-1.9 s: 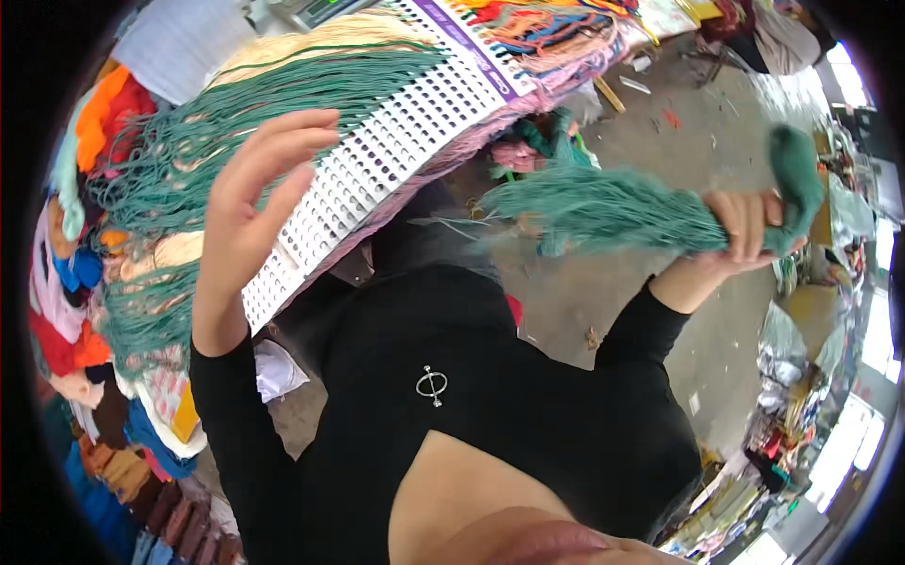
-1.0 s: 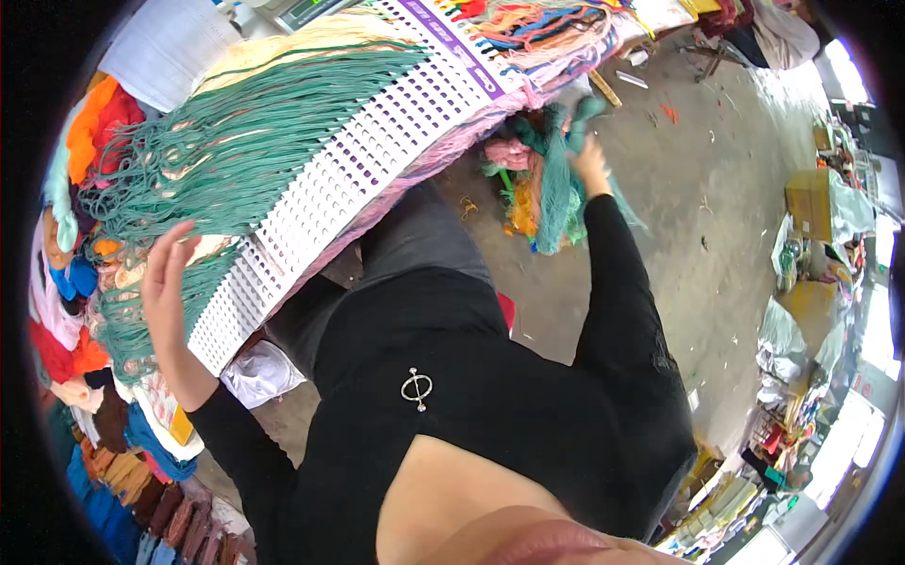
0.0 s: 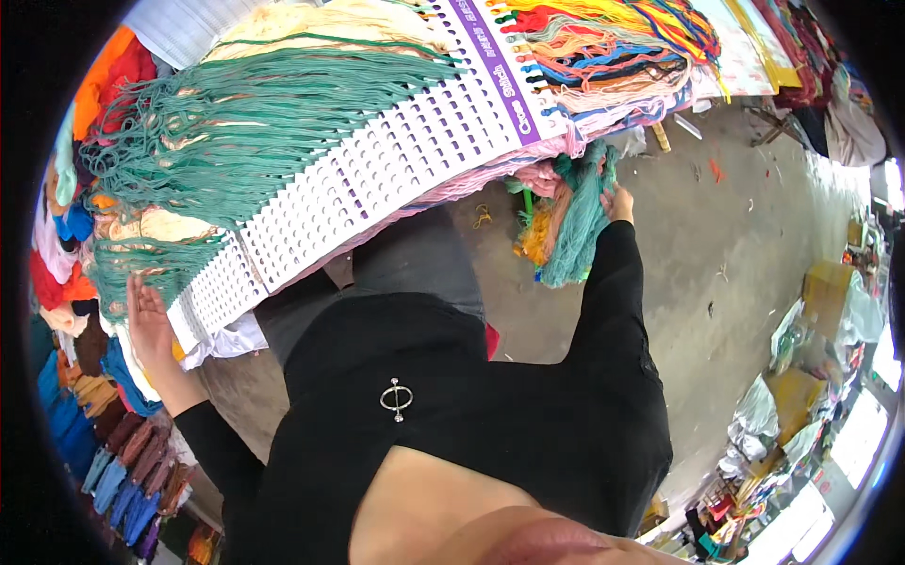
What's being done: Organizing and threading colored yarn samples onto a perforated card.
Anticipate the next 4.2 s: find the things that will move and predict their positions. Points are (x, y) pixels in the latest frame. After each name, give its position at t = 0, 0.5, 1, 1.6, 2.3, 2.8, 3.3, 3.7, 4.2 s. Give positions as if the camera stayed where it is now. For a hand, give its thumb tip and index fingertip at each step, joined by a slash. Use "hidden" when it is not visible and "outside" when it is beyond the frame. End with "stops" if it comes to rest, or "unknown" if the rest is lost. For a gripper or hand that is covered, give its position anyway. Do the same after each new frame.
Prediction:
green yarn skein: (581, 219) (536, 241) stops
blue yarn skein: (124, 374) (124, 374) (124, 374) (124, 374) (124, 374) (124, 374) (124, 374) (124, 374) (115, 417)
left hand: (132, 298)/(133, 278) (131, 307)/(131, 288) (164, 243)/(169, 230) (168, 228)/(177, 212) (169, 355)/(174, 353) (123, 238)/(135, 239) (126, 351)/(126, 352) (122, 358)/(116, 382) (128, 350)/(124, 354)
right hand: (612, 181)/(612, 182) (618, 205)/(628, 209) (590, 178)/(592, 172) (589, 175)/(603, 164) (546, 223)/(551, 209) (553, 231)/(557, 218) (546, 219)/(546, 210) (572, 225)/(572, 213) (570, 225)/(569, 225)

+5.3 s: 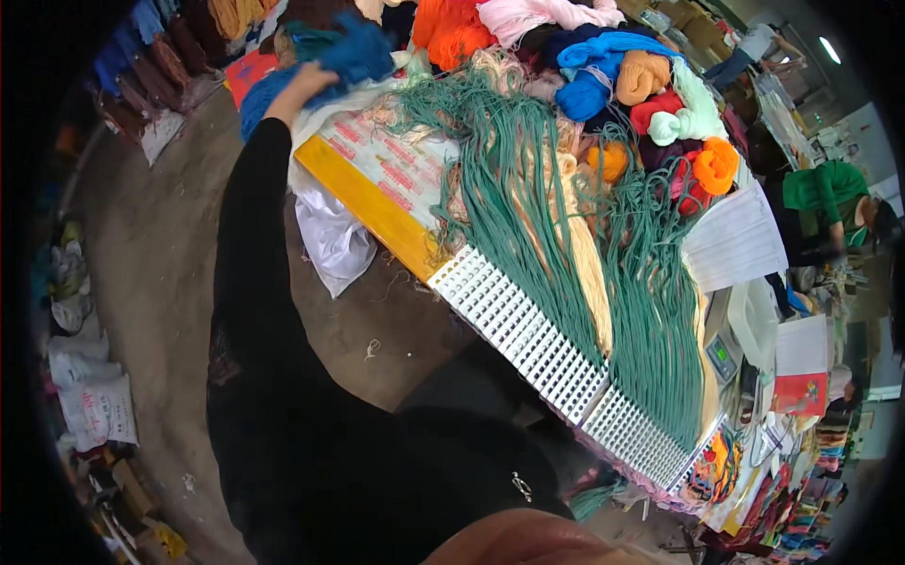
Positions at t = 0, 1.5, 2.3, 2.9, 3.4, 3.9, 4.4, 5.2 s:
blue yarn skein: (322, 71) (332, 54) (193, 87) (402, 346) (603, 429) (603, 442) (609, 470) (614, 474)
blue yarn skein: hidden hidden hidden hidden (626, 460) (605, 476) (646, 490) (644, 511)
blue yarn skein: hidden hidden hidden hidden (626, 446) (623, 452) (631, 461) (641, 463)
left hand: (340, 79)/(335, 66) (310, 32)/(314, 28) (130, 72)/(141, 56) (333, 336)/(390, 302) (597, 416)/(610, 402) (596, 388)/(605, 387) (636, 423)/(631, 412) (639, 467)/(651, 457)
right hand: (556, 504)/(555, 503) (559, 488)/(563, 485) (612, 485)/(609, 485) (530, 440)/(543, 395) (589, 443)/(611, 411) (647, 468)/(627, 414) (655, 470)/(620, 427) (630, 501)/(629, 447)

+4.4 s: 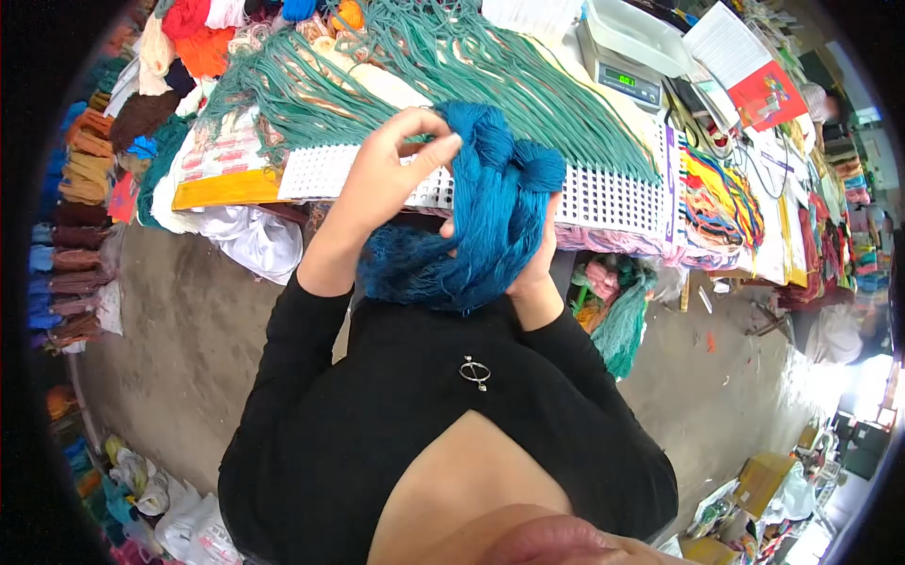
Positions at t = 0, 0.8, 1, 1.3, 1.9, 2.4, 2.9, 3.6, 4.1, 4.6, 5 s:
blue yarn skein: (474, 212) (468, 208) (430, 182) (484, 184) (500, 194) (479, 221) (242, 182) (454, 175) (412, 196) (205, 225) (327, 203)
blue yarn skein: (460, 177) (533, 227) (535, 227) (527, 232) (550, 245) (569, 243) (787, 324) (732, 209) stops
blue yarn skein: (523, 198) (550, 194) (569, 207) (549, 200) (522, 225) (505, 245) (268, 225) (499, 161) (554, 208) (764, 227) (741, 226)
left hand: (450, 143)/(445, 140) (437, 163)/(492, 159) (395, 125)/(453, 133) (500, 174)/(501, 142) (468, 155)/(518, 154) (464, 201)/(508, 210) (231, 172)/(262, 138) (454, 145)/(504, 159) (414, 176)/(457, 174) (179, 205)/(209, 179) (340, 195)/(360, 177)
right hand: (569, 191)/(471, 169) (566, 243)/(525, 190) (568, 239)/(538, 179) (511, 245)/(514, 200) (543, 231)/(560, 185) (593, 258)/(592, 220) (806, 299)/(818, 296) (681, 189)/(676, 177) (599, 231)/(575, 207) (783, 215)/(777, 211) (646, 170)/(645, 148)

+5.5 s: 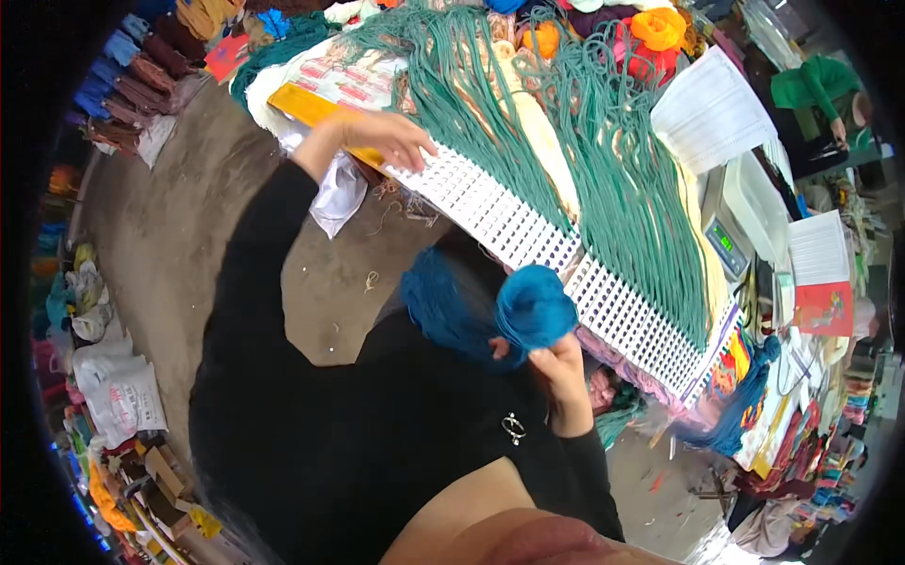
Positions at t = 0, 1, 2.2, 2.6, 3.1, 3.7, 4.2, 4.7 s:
blue yarn skein: (509, 318) (548, 236) (585, 340) (533, 272) (466, 244) (402, 218) (502, 255) (508, 263)
left hand: (428, 137)/(439, 150) (527, 241)/(538, 222) (362, 171)/(375, 152) (355, 228)/(408, 188) unknown
right hand: (533, 348)/(512, 324) (560, 249)/(552, 259) (659, 376)/(623, 382) (632, 339)/(612, 331) (517, 277)/(520, 253) (515, 284)/(511, 268) (537, 282)/(531, 282) (553, 271)/(545, 274)

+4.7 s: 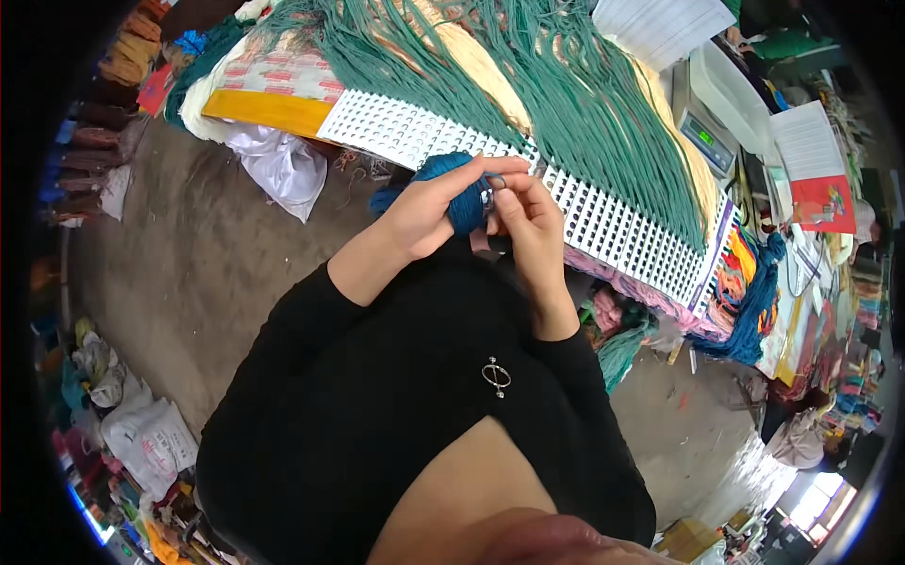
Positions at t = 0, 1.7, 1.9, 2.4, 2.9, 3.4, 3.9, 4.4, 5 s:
blue yarn skein: (452, 191) (243, 201) (208, 190) (308, 157) (317, 141) (300, 137) (280, 122) (261, 113) (313, 117)
thin blue yarn strand: (495, 181) (750, 183) (711, 174) (497, 163) (468, 138) (483, 137) (290, 91) (286, 73) (200, 80)
left hand: (479, 158)/(523, 171) (170, 186)/(177, 173) (172, 156)/(183, 135) (334, 93)/(339, 104) (347, 91)/(336, 107) (339, 90)/(336, 107) (309, 65)/(327, 59) (247, 38)/(260, 41) (328, 48)/(363, 53)
right hand: (506, 188)/(499, 194) (864, 232)/(860, 230) (872, 203)/(867, 198) (362, 87)/(363, 90) (365, 92)/(370, 98) (356, 96)/(365, 102) (361, 88)/(363, 94) (357, 97)/(357, 104) (334, 73)/(333, 80)

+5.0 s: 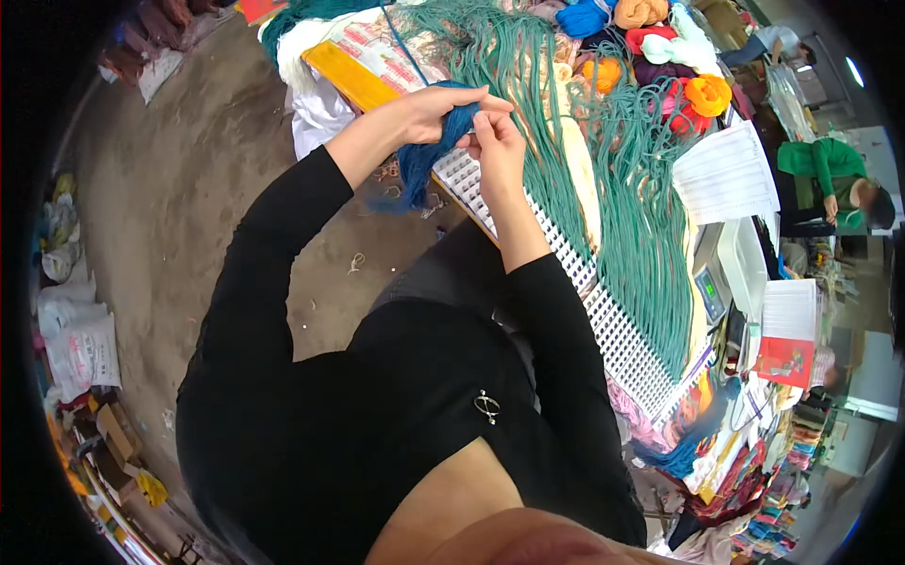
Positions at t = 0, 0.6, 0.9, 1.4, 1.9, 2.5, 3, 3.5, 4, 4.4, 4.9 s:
left hand: (489, 90)/(509, 112) (485, 70)/(514, 93) (486, 66)/(516, 89) (485, 64)/(511, 85) (485, 61)/(513, 85) (483, 62)/(511, 87) (484, 62)/(510, 88) (503, 83)/(519, 110) (488, 68)/(511, 97) (481, 63)/(503, 93) (490, 64)/(509, 95)
right hand: (478, 115)/(472, 120) (496, 121)/(486, 130) (514, 120)/(500, 128) (525, 124)/(507, 137) (505, 129)/(492, 136) (507, 132)/(497, 138) (511, 137)/(498, 143) (515, 141)/(502, 148) (521, 144)/(506, 151) (529, 147)/(511, 158) (518, 155)/(501, 164)

